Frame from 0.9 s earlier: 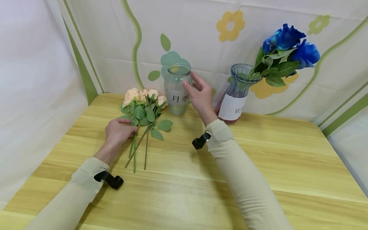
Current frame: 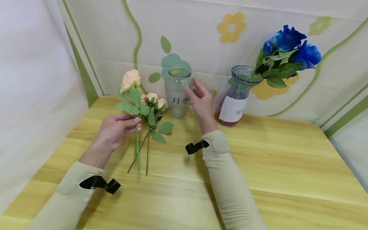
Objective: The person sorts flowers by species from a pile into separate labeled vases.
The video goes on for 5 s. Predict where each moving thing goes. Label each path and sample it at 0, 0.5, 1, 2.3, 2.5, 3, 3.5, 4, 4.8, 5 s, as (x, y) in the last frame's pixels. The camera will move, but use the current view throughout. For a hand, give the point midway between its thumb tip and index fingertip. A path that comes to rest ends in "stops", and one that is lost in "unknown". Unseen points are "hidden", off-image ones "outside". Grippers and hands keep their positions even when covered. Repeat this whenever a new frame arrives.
peach rose: (135, 109) (128, 91) (117, 75) (108, 39) (116, 36) (142, 39) (158, 46) (166, 55) (168, 61) (168, 61)
left hand: (137, 119) (137, 104) (135, 85) (136, 47) (144, 49) (162, 54) (170, 61) (171, 64) (155, 71) (150, 73)

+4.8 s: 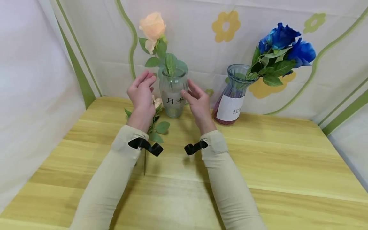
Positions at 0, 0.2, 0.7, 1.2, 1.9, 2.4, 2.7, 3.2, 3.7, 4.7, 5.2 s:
peach rose: (149, 121) (149, 121) (149, 121) (149, 121) (149, 121) (148, 123) (147, 123) (145, 116) (139, 104) (118, 74) (111, 65)
left hand: (151, 71) (146, 73) (136, 88) (134, 97) (142, 116) (146, 125) (146, 126) (146, 120) (142, 109) (132, 83) (129, 72)

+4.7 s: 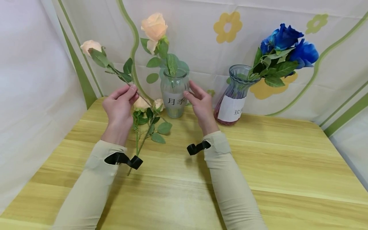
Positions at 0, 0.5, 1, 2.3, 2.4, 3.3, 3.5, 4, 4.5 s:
peach rose: (121, 75) (113, 66) (108, 63) (122, 50) (126, 51) (154, 53) (157, 55) (163, 66) (163, 66)
left hand: (133, 84) (130, 72) (125, 63) (143, 58) (148, 59) (163, 65) (162, 66) (154, 77) (136, 84)

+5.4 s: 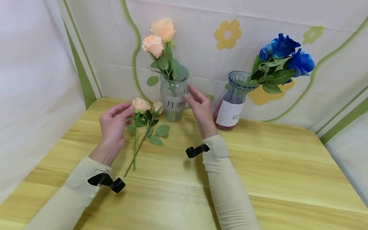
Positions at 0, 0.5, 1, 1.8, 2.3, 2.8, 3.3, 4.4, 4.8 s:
peach rose: (148, 130) (148, 130) (148, 130) (151, 130) (148, 127) (144, 115) (136, 101) (121, 67) (112, 52)
left hand: (132, 106) (138, 115) (146, 127) (149, 133) (148, 130) (145, 116) (138, 103) (129, 70) (126, 57)

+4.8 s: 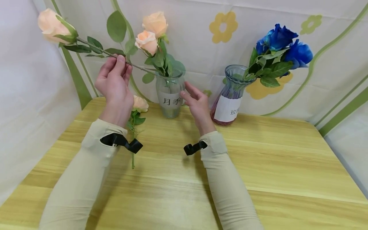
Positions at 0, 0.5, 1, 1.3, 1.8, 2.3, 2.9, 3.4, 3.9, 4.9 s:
peach rose: (101, 50) (100, 42) (123, 45) (137, 51) (147, 56) (152, 59) (157, 65) stops
left hand: (118, 54) (119, 46) (138, 52) (148, 58) (156, 62) (159, 65) (157, 74) (145, 87) (137, 105) (135, 130)

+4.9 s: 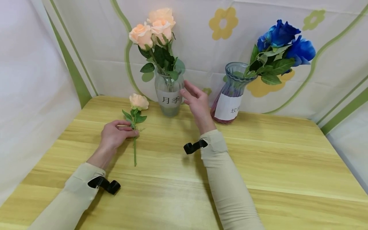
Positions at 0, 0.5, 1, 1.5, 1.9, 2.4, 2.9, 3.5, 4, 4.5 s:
peach rose: (135, 123) (135, 123) (137, 121) (126, 105) (121, 90) (115, 76) (115, 64) (111, 45) (108, 38) (128, 46)
left hand: (134, 129) (135, 130) (134, 125) (131, 112) (130, 100) (128, 87) (130, 73) (128, 49) (130, 44) (145, 56)

